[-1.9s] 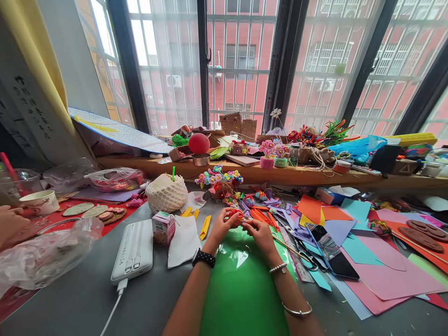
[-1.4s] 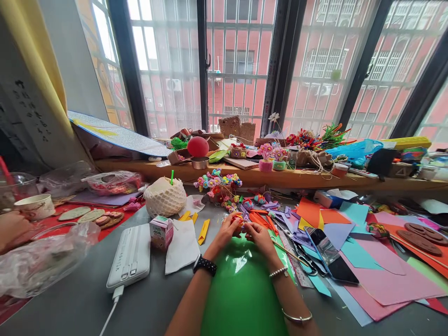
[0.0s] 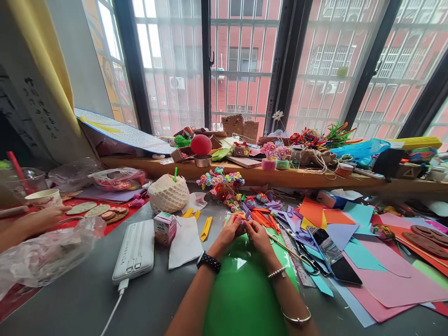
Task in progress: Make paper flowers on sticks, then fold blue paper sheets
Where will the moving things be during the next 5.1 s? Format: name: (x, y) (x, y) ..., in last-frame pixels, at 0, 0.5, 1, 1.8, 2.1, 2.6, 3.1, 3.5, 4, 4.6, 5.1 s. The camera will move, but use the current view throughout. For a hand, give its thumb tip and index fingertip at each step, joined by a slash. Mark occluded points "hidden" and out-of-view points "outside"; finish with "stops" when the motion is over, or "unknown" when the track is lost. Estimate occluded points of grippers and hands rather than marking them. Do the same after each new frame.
red, yellow and purple folded paper flower: (241, 222) (241, 220) (238, 221) (236, 223) (235, 223) (240, 222) (242, 226) (242, 240) (243, 249) (243, 251) (243, 255)
left hand: (242, 216)/(245, 215) (247, 221)/(246, 215) (249, 229)/(242, 214) (233, 210)/(234, 222) (236, 212)/(232, 217) (244, 226)/(248, 223) (243, 225)/(246, 225) (243, 228)/(240, 229) (242, 236)/(239, 234) (242, 238)/(237, 236) (241, 241)/(238, 239)
right hand: (244, 221)/(245, 230) (245, 221)/(247, 231) (254, 216)/(253, 218) (243, 224)/(245, 228) (244, 223)/(247, 232) (249, 221)/(252, 229) (247, 223)/(243, 223) (244, 227)/(244, 230) (241, 234)/(243, 234) (241, 237)/(242, 237) (241, 240)/(244, 240)

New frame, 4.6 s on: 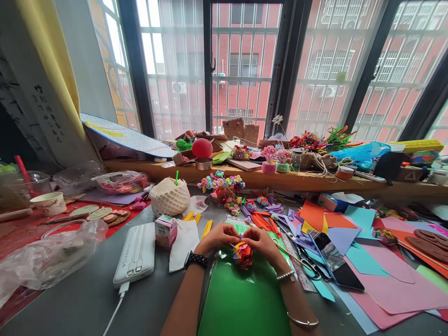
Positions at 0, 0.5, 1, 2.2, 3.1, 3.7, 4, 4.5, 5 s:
red, yellow and purple folded paper flower: (243, 255) (243, 258) (243, 258) (245, 244) (244, 244) (243, 245) (244, 244) (245, 233) (245, 233)
left hand: (242, 242)/(238, 240) (241, 244)/(238, 242) (242, 243)/(237, 243) (242, 233)/(244, 233) (242, 234)/(241, 233) (240, 235)/(240, 235) (242, 234)/(241, 233) (248, 231)/(246, 229) (249, 233)/(248, 231)
right hand: (241, 240)/(242, 240) (241, 243)/(244, 243) (241, 243)/(244, 244) (245, 233)/(244, 233) (244, 232)/(243, 233) (246, 235)/(241, 234) (247, 233)/(243, 234) (251, 223)/(251, 223) (251, 224)/(249, 224)

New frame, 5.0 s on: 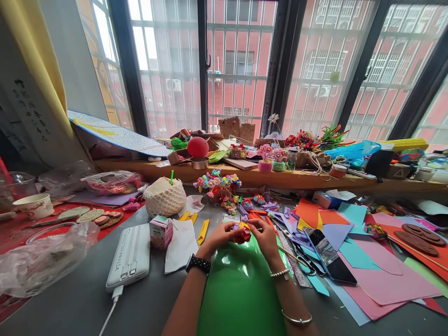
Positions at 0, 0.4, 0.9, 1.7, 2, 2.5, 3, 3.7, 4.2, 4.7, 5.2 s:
red, yellow and purple folded paper flower: (242, 232) (241, 232) (238, 228) (232, 227) (236, 231) (239, 233) (236, 248) (238, 257) (236, 258) (236, 259) (235, 247)
left hand: (246, 232)/(245, 230) (246, 236)/(245, 231) (245, 226)/(241, 223) (242, 227)/(237, 223) (242, 237)/(243, 226) (246, 238)/(246, 230) (241, 234)/(236, 240) (241, 243)/(236, 243) (241, 245)/(236, 246) (240, 246)/(234, 245) (240, 232)/(235, 236)
right hand: (247, 223)/(246, 223) (247, 224)/(246, 223) (247, 229)/(241, 219) (248, 227)/(241, 222) (244, 224)/(244, 225) (244, 225)/(246, 227) (240, 234)/(241, 237) (238, 240)/(241, 242) (239, 245)/(241, 245) (239, 245)/(242, 245) (240, 235)/(240, 235)

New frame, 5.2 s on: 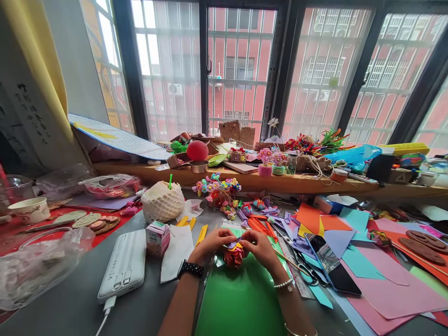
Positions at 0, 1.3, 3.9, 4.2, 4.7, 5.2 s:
red, yellow and purple folded paper flower: (234, 254) (237, 239) (234, 227) stops
left hand: (239, 239)/(234, 243) (244, 239)/(241, 230) unknown
right hand: (239, 241)/(240, 242) (244, 232)/(243, 231) (246, 241)/(237, 221) (245, 232)/(241, 218) stops

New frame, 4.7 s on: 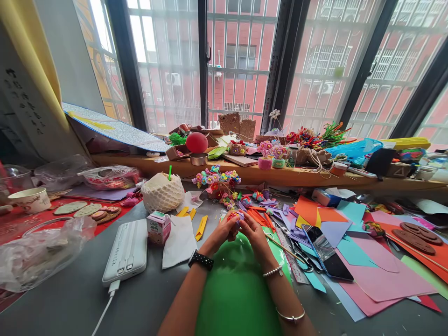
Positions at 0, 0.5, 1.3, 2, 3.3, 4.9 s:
left hand: (239, 216)/(241, 216) (241, 216)/(239, 213) (231, 213)/(232, 215) (229, 214)/(231, 216) (229, 211)/(231, 211) (252, 227)/(250, 236)
right hand: (240, 222)/(239, 210) (241, 221)/(239, 209) (229, 231)/(233, 210) (228, 233)/(227, 214) (233, 226)/(235, 210) (243, 223)/(229, 229)

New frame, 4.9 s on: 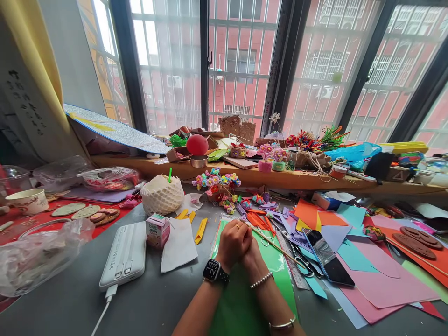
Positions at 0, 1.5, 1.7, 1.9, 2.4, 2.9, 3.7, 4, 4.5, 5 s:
red, yellow and purple folded paper flower: hidden (248, 236) (253, 237) (250, 234) (247, 233) (251, 233) (256, 234) (254, 229) stops
left hand: (252, 230)/(250, 240) (267, 249)/(254, 219) (269, 254)/(260, 224) (260, 237)/(256, 224) (253, 232)/(253, 227) (256, 233)/(258, 223) (235, 218)/(239, 216) (234, 216)/(237, 214) (257, 249)/(255, 219) (257, 246)/(255, 219)
right hand: (243, 226)/(229, 233) (250, 220)/(243, 214) (256, 219)/(247, 213) (265, 218)/(250, 213) (249, 219)/(242, 222) (250, 222)/(250, 225) (257, 221)/(259, 226) (261, 219)/(256, 213) (256, 218)/(255, 221) (255, 217)/(255, 222)

